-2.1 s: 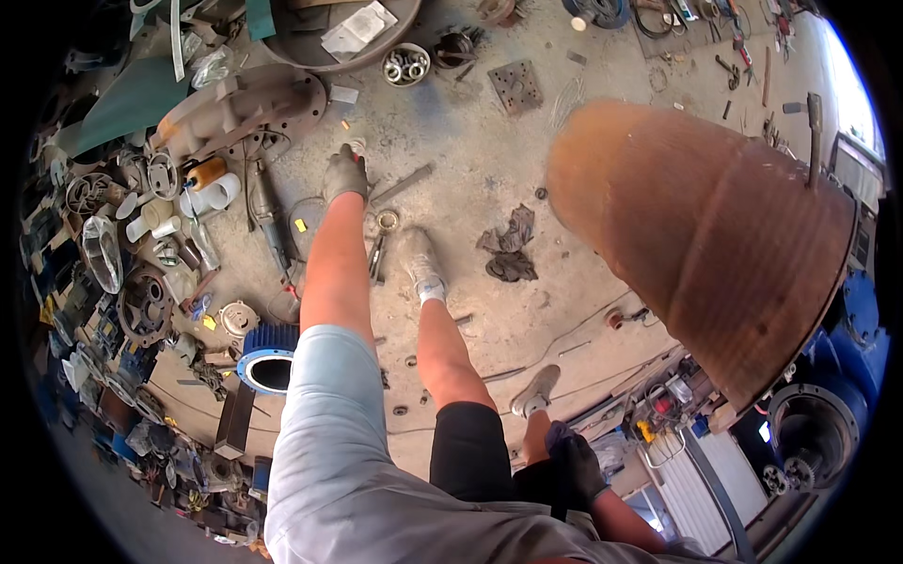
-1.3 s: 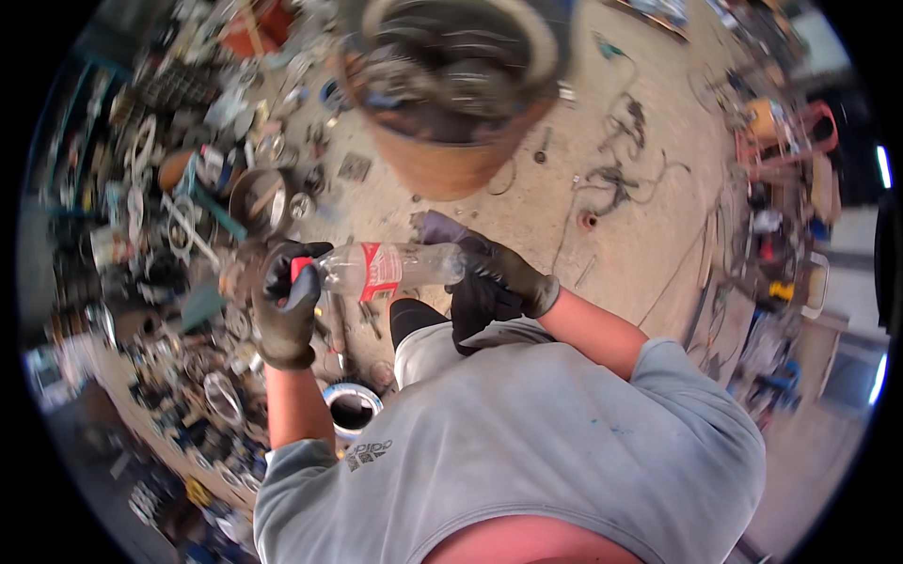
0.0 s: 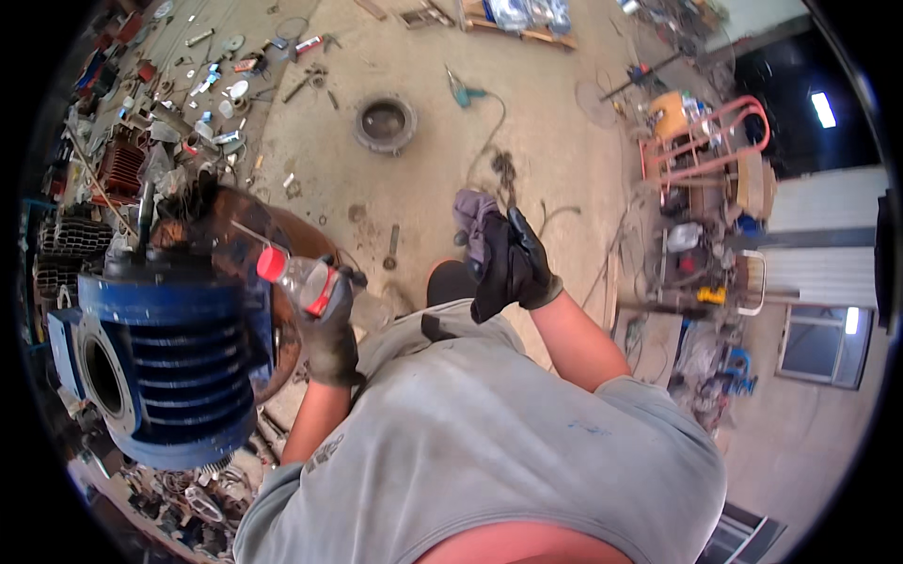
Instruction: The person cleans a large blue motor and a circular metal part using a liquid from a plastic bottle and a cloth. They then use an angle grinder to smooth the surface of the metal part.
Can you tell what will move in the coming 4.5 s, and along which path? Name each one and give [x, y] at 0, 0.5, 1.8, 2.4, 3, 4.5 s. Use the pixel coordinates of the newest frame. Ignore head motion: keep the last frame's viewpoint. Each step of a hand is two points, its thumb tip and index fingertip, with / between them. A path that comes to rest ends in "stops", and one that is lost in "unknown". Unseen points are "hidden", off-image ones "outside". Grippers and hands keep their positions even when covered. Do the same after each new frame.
clear plastic bottle with red cap and label: [310, 286] [300, 131] [264, 122] [234, 180] [239, 172] [250, 168]
dark purple-gray cleaning cloth: [488, 251] [320, 80] [271, 110] [270, 114] [259, 121] [263, 123]
left hand: [338, 279]/[324, 258] [331, 122]/[300, 108] [247, 122]/[249, 126] [197, 226]/[209, 206] [204, 225]/[218, 203] [219, 213]/[235, 191]
right hand: [519, 207]/[468, 208] [334, 71]/[301, 81] [255, 125]/[253, 145] [251, 128]/[251, 145] [241, 138]/[243, 153] [247, 142]/[251, 157]

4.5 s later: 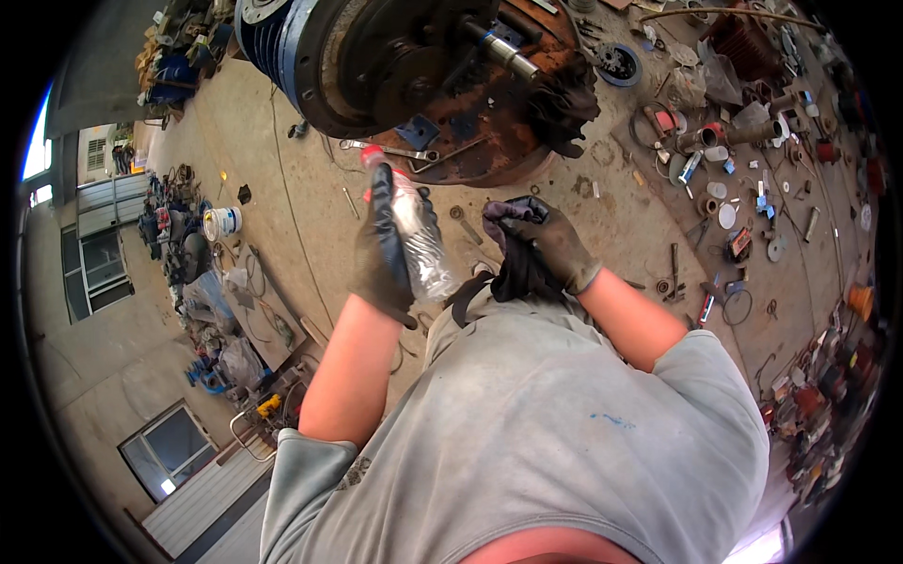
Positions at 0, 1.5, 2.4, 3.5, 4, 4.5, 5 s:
clear plastic bottle with red cap and label: [411, 226] [307, 234] [300, 225] [284, 229] [299, 219] [292, 226] [296, 213]
dark purple-gray cleaning cloth: [516, 251] [326, 127] [341, 117] [346, 132] [306, 94] [345, 34] [342, 15]
left hand: [379, 172]/[410, 193] [320, 247]/[318, 229] [314, 239]/[315, 221] [300, 237]/[297, 220] [312, 232]/[310, 215] [307, 236]/[303, 220] [311, 222]/[308, 206]
right hand: [511, 221]/[497, 212] [318, 149]/[336, 120] [323, 139]/[333, 114] [330, 150]/[334, 126] [302, 125]/[293, 99] [325, 73]/[334, 44] [321, 54]/[335, 30]

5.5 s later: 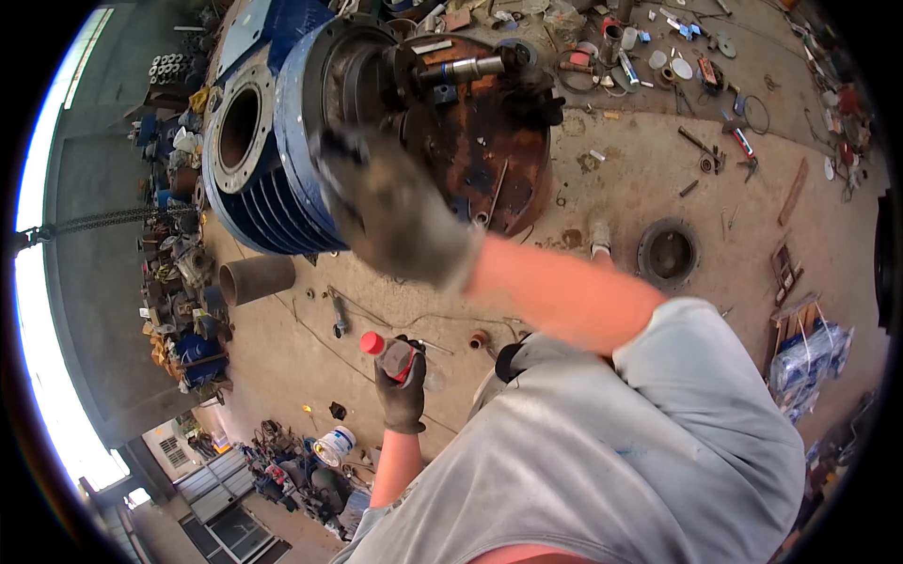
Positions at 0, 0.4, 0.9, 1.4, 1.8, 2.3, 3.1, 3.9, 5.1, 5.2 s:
clear plastic bottle with red cap and label: [398, 360] [395, 357] [415, 351] [428, 342] [435, 341] [456, 341] [578, 291] [640, 55] [618, 20] [620, 25]
dark purple-gray cleaning cloth: [336, 152] [327, 116] [318, 105] [367, 145] [369, 154] [438, 143] [660, 217] outside [566, 12] [566, 14]
left hand: [418, 355]/[400, 343] [418, 348]/[392, 331] [434, 339]/[405, 326] [448, 330]/[418, 319] [454, 323]/[425, 313] [477, 325]/[433, 307] [622, 321]/[594, 227] [668, 48]/[638, 47] outside/[624, 23] [595, 5]/[629, 28]
right hand: [329, 192]/[321, 159] [322, 145]/[314, 109] [330, 129]/[321, 102] [337, 77]/[345, 64] [337, 81]/[340, 68] [382, 81]/[345, 95] [726, 217]/[695, 162] outside [572, 8]/[537, 20] [577, 13]/[535, 22]

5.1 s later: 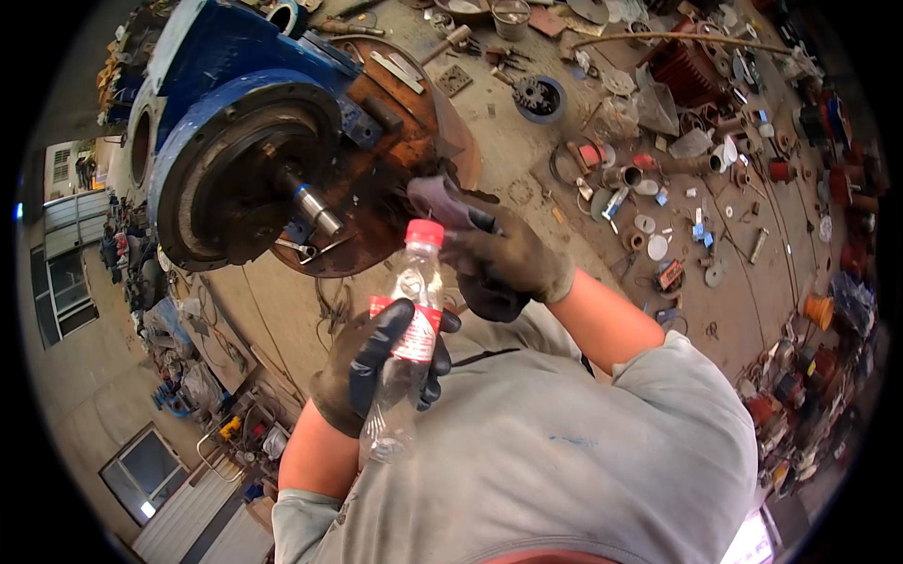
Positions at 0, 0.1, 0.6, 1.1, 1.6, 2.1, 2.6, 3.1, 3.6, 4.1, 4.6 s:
clear plastic bottle with red cap and label: [406, 331] [404, 334] [369, 342] [349, 383] [302, 370] [263, 362] [227, 344] [226, 342] [225, 347] stops
dark purple-gray cleaning cloth: [454, 226] [447, 231] [302, 116] [327, 94] [317, 102] [287, 88] [308, 82] [325, 79] [338, 100] [331, 113] [339, 106]
left hand: [400, 302]/[445, 315] [397, 309]/[441, 322] [392, 351]/[378, 305] [360, 389]/[353, 346] [309, 378]/[304, 334] [263, 375]/[272, 325] [224, 352]/[236, 312] [223, 354]/[235, 313] [220, 361]/[233, 317] stops
right hand: [452, 237]/[428, 202] [445, 248]/[420, 205] [332, 140]/[290, 123] [347, 111]/[314, 108] [340, 111]/[316, 112] [302, 116]/[278, 101] [333, 110]/[310, 91] [344, 114]/[326, 87] [335, 135]/[336, 106] [320, 140]/[326, 108] [324, 142]/[328, 111]

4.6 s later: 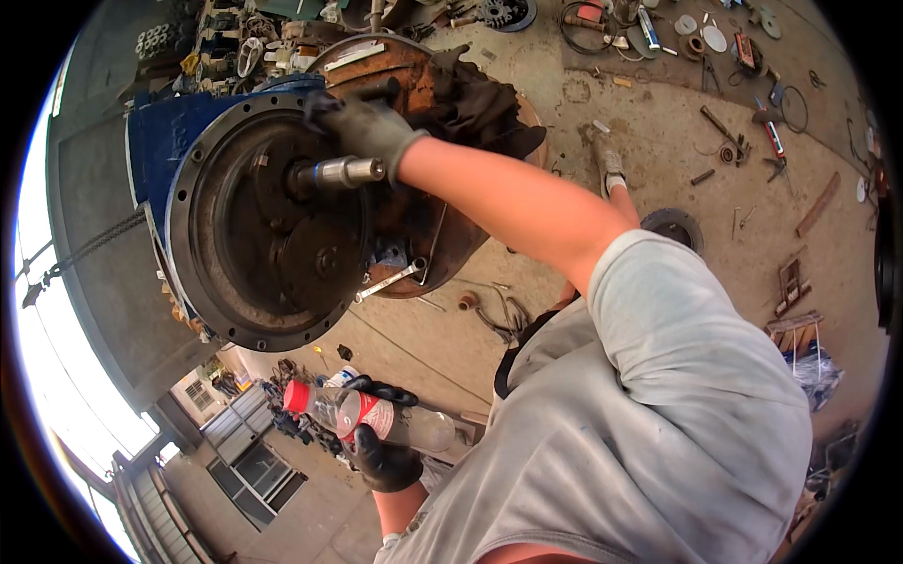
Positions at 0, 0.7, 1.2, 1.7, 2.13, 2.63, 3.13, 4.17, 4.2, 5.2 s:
clear plastic bottle with red cap and label: [365, 417] [372, 401] [375, 394] [375, 388] [378, 391] [374, 391] [374, 414] stops
dark purple-gray cleaning cloth: [322, 110] [361, 166] [354, 152] [346, 142] [325, 130] [367, 234] [368, 240] [365, 230] [365, 231] [368, 173]
left hand: [359, 433]/[360, 379] [358, 412]/[367, 365] [367, 407]/[375, 361] [371, 400]/[375, 355] [374, 404]/[377, 359] [362, 401]/[373, 356] [364, 422]/[368, 379] [361, 426]/[364, 384] stops
right hand: [336, 146]/[318, 124] [371, 204]/[364, 182] [356, 195]/[355, 166] [357, 176]/[348, 150] [342, 170]/[327, 141] [384, 260]/[369, 229] [376, 262]/[365, 228] [371, 255]/[368, 228] [370, 262]/[367, 236] [367, 210]/[367, 185]

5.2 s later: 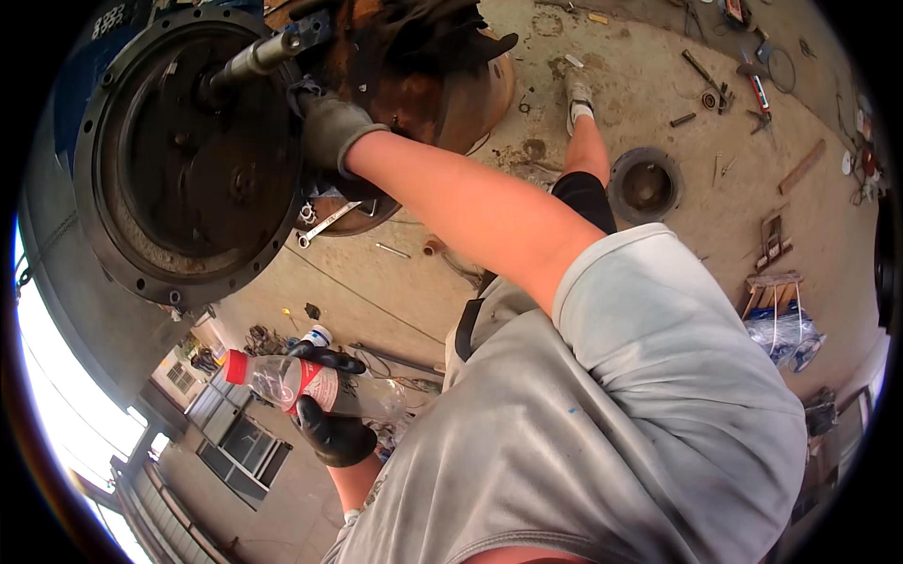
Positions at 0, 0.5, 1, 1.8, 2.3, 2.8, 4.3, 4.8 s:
clear plastic bottle with red cap and label: [313, 386] [311, 389] [310, 414] [313, 423] [336, 427] [418, 419] [694, 327] [697, 284]
dark purple-gray cleaning cloth: [303, 96] [309, 186] [372, 232] [404, 232] [397, 294] [470, 402] [748, 301] [716, 259]
left hand: [303, 404]/[305, 346] [300, 406]/[301, 350] [302, 429]/[301, 372] [305, 440]/[300, 388] [330, 443]/[325, 394] [426, 436]/[406, 388] [689, 355]/[709, 308] [704, 301]/[702, 263]
right hand: [302, 137]/[303, 110] [319, 213]/[317, 188] [322, 186]/[320, 167] [331, 245]/[325, 219] [339, 269]/[334, 264] [451, 404]/[418, 378] [756, 301]/[749, 282] [732, 241]/[722, 236]

